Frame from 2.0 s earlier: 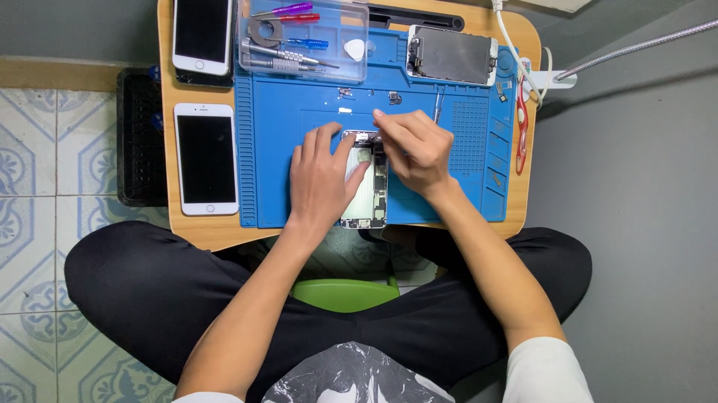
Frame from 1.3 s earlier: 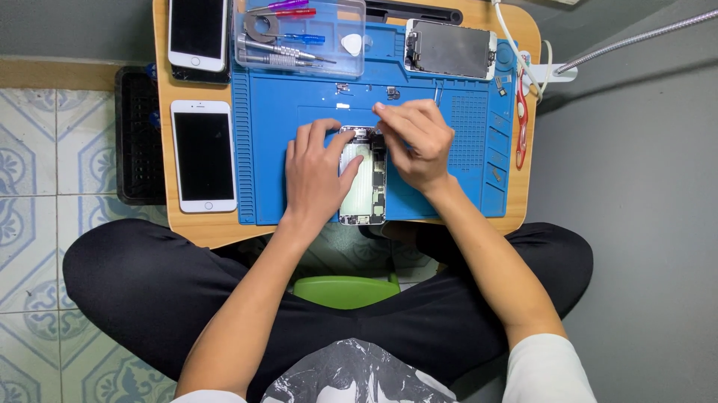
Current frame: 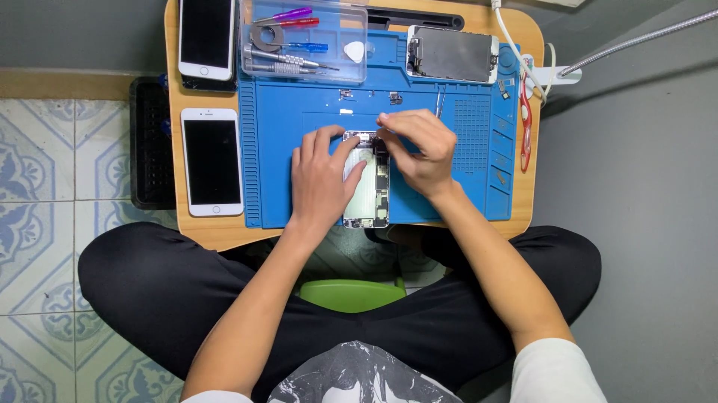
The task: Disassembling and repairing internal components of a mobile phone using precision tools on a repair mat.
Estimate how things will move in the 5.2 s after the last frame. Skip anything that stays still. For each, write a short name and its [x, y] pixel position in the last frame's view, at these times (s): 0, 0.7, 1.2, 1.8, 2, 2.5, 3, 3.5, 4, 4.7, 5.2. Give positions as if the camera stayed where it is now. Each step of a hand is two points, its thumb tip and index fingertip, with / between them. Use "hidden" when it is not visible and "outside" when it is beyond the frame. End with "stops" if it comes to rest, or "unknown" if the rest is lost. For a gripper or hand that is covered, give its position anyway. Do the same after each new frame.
white-handled precision screwdriver: [380, 125] [378, 130] [380, 129] [377, 131] [381, 127] [403, 112] [404, 112] [409, 112] [412, 111] [412, 113] [355, 108]
left hand: [361, 162]/[355, 143] [360, 162]/[354, 143] [361, 162]/[355, 144] [360, 163]/[355, 143] [361, 162]/[356, 142] [361, 158]/[368, 143] [361, 158]/[369, 146] [362, 159]/[369, 145] [362, 160]/[370, 145] [363, 158]/[370, 143] [356, 164]/[350, 144]
right hand: [379, 125]/[375, 120] [378, 133]/[377, 122] [379, 134]/[379, 123] [377, 137]/[374, 124] [381, 130]/[383, 115] [400, 116]/[403, 99] [402, 116]/[403, 99] [405, 115]/[411, 97] [407, 112]/[415, 93] [405, 115]/[413, 96] [353, 110]/[356, 94]

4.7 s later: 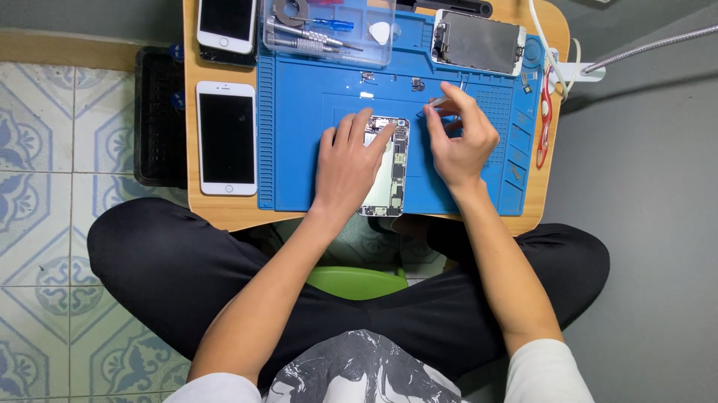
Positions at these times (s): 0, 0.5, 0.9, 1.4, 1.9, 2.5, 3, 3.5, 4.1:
white-handled precision screwdriver: [438, 102] [381, 92] [373, 80] [394, 86] [434, 122] stops
left hand: [381, 145]/[390, 131] [373, 152]/[369, 130] [370, 147]/[367, 133] [375, 147]/[367, 121] [404, 147]/[405, 129] [400, 146]/[400, 136] stops
right hand: [429, 103]/[440, 84] [378, 94]/[384, 78] [369, 85]/[372, 70] [392, 88]/[403, 68] [443, 120]/[458, 101] [437, 122]/[449, 101] [439, 124]/[453, 103] stops

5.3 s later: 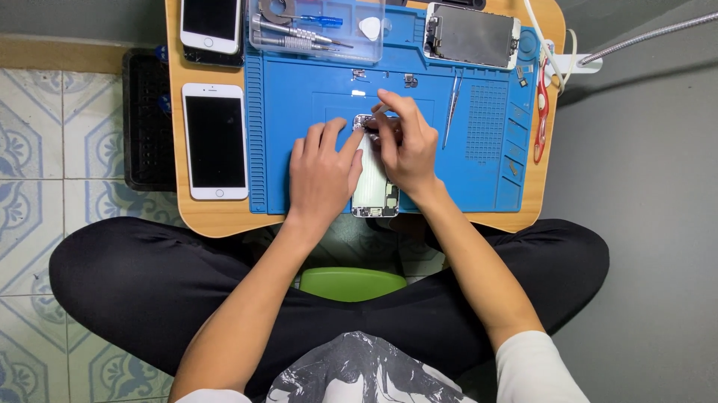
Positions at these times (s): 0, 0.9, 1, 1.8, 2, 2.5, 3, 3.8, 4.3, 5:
white-handled precision screwdriver: [378, 110] [372, 112] [370, 113] [370, 116] [372, 111] [374, 116] [371, 111] [369, 112] [368, 119] [440, 103]
right hand: [381, 113]/[378, 93] [376, 115]/[369, 97] [373, 117]/[365, 99] [372, 111]/[361, 112] [373, 109]/[365, 97] [372, 111]/[376, 110] [374, 109]/[371, 101] [371, 109]/[363, 105] [372, 113]/[363, 113] [448, 94]/[462, 85]

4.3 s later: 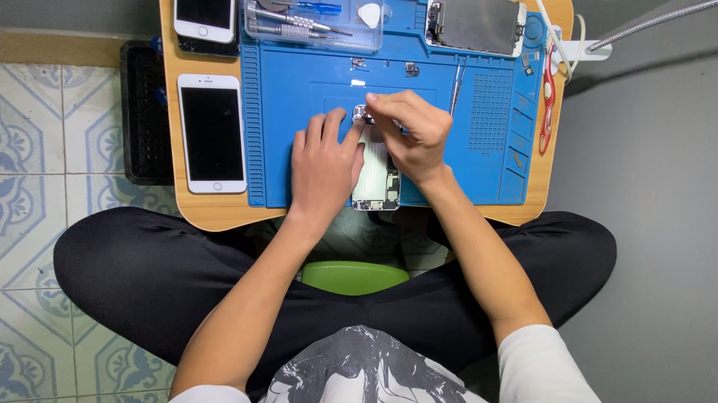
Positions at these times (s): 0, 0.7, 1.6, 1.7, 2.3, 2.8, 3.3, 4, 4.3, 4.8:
white-handled precision screwdriver: [368, 109] [441, 91] outside outside outside stops
left hand: [359, 146]/[359, 126] [360, 144]/[361, 114] [361, 145]/[359, 116] [361, 145]/[359, 118] [364, 140]/[366, 112] [366, 136]/[366, 116] [371, 121]/[368, 124] stops
right hand: [371, 102]/[361, 102] [450, 81]/[464, 71] [354, 7]/outside outside outside [461, 73]/[463, 75] [464, 83]/[474, 90] [456, 95]/[468, 94] [459, 97]/[469, 98] [457, 100]/[471, 99]

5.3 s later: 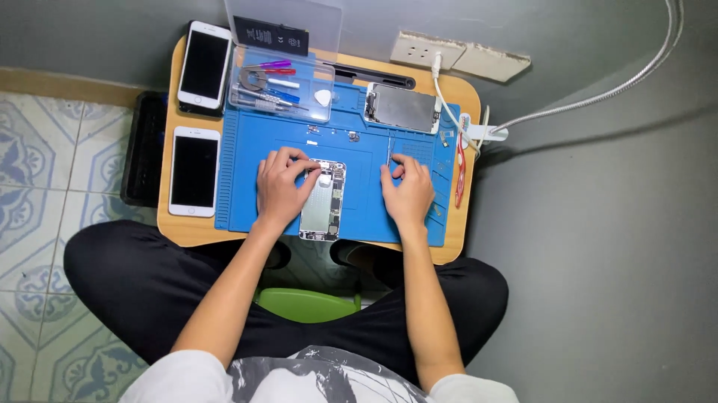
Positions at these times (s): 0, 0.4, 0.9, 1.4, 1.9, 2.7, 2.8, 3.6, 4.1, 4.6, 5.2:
left hand: [319, 169]/[317, 169] [319, 170]/[316, 169] [308, 171]/[308, 167] [266, 249]/[263, 253] [284, 311]/[262, 301] [277, 308]/[262, 301] [281, 320]/[270, 305] [278, 315]/[270, 298] [308, 288]/[298, 293] [311, 289]/[302, 299] [313, 289]/[306, 296]
right hand: [385, 168]/[392, 161] [383, 172]/[392, 162] [380, 174]/[390, 162] [424, 270]/[437, 266] [416, 310]/[435, 292] [351, 315]/[368, 314] [353, 316]/[366, 315] [348, 318]/[357, 310] [310, 290]/[318, 300] [312, 292]/[319, 303] [312, 295]/[318, 305]

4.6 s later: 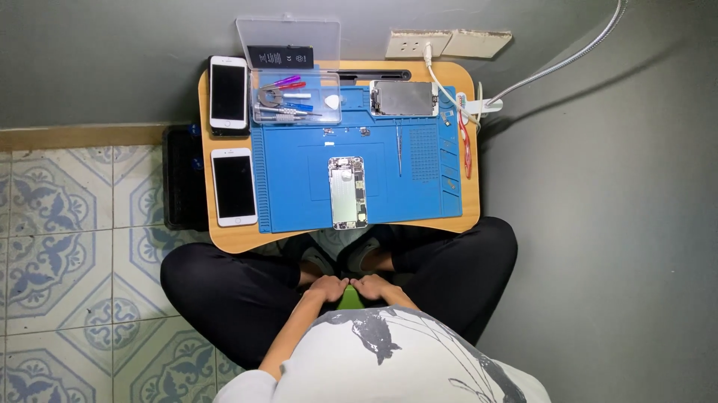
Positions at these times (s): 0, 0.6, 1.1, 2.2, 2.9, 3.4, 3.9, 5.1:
left hand: [347, 276]/[340, 288] [349, 277]/[342, 286] [350, 277]/[343, 287] [358, 288]/[357, 285] [366, 289]/[357, 287] [366, 289]/[359, 282] [360, 279]/[355, 274] [200, 326]/[160, 332]
right hand: [349, 278]/[357, 289] [349, 282]/[355, 291] [352, 282]/[357, 290] [348, 283]/[346, 280] outside [376, 264]/[373, 264] [354, 265]/[358, 268] [509, 262]/[517, 246]

